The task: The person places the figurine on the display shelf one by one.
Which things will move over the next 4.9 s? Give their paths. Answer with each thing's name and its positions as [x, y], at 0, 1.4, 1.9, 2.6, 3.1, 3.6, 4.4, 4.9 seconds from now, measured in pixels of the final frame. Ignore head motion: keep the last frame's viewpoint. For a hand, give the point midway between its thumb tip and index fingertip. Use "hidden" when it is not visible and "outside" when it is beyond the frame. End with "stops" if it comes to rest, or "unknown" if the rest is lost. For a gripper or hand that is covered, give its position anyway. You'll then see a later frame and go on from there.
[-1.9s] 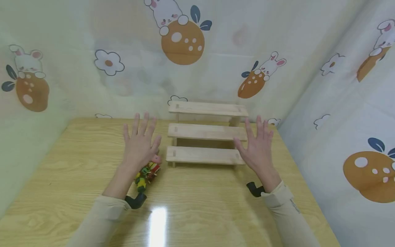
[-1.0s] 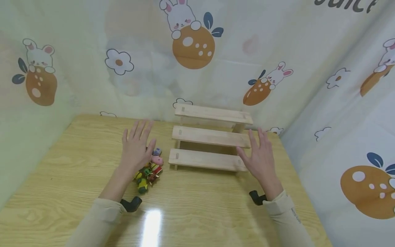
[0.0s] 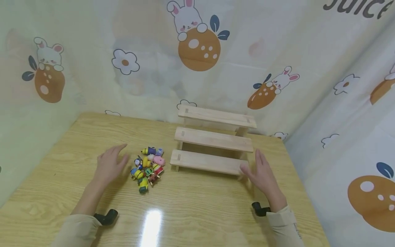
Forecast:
dark purple and white Kuromi figurine: [138, 163] [138, 163] [139, 162] [137, 163] [137, 159] [138, 154] [159, 126] [182, 111]
left hand: [137, 148] [148, 157] [149, 158] [147, 158] [147, 155] [148, 150] [168, 124] [190, 109]
right hand: [255, 157] [246, 164] stops

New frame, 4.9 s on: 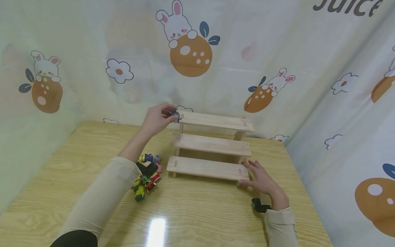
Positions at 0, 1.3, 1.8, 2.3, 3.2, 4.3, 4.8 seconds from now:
dark purple and white Kuromi figurine: [176, 116] [191, 113] stops
left hand: [185, 114] [201, 111] [202, 111] [201, 110] [190, 107] [142, 178] [146, 184]

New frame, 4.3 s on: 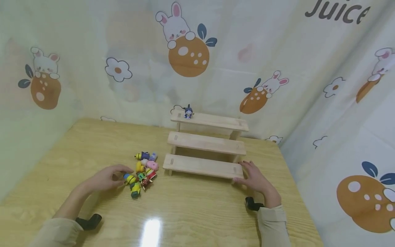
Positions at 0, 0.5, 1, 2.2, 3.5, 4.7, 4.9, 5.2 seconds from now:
yellow minion figurine with guitar: [130, 178] [130, 180] [128, 176] [139, 158] [150, 162] [186, 130] [197, 122] [206, 115]
left hand: [138, 175] [143, 182] [141, 177] [151, 157] [163, 164] [196, 130] [206, 122] [215, 116]

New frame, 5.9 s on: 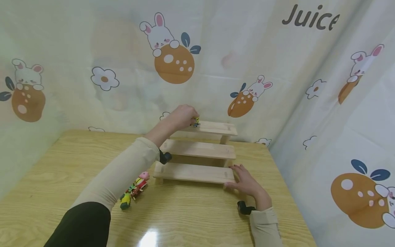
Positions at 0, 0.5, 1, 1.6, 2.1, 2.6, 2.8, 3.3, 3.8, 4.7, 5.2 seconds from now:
left hand: [200, 121] [201, 122] [205, 118] [205, 119] [205, 118] [188, 116] [171, 120] [142, 140] [135, 159] [139, 161] [139, 159]

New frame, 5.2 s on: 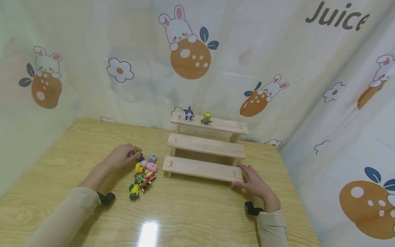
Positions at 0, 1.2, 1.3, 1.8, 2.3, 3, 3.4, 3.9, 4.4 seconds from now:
minion figurine in dark blue cape: [139, 156] [141, 150] [141, 150] [142, 151] [142, 151] [159, 145] [185, 145] [218, 133] [227, 120]
left hand: [149, 152] [151, 149] [151, 149] [151, 149] [152, 150] [169, 144] [195, 144] [225, 133] [236, 120]

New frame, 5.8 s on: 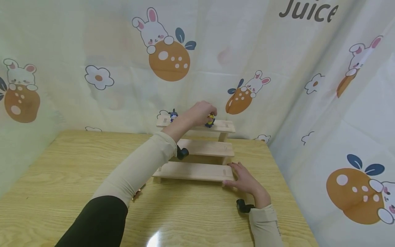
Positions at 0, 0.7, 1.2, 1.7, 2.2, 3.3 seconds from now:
left hand: [220, 119] [220, 119] [204, 112] [147, 130] [140, 157] [148, 160]

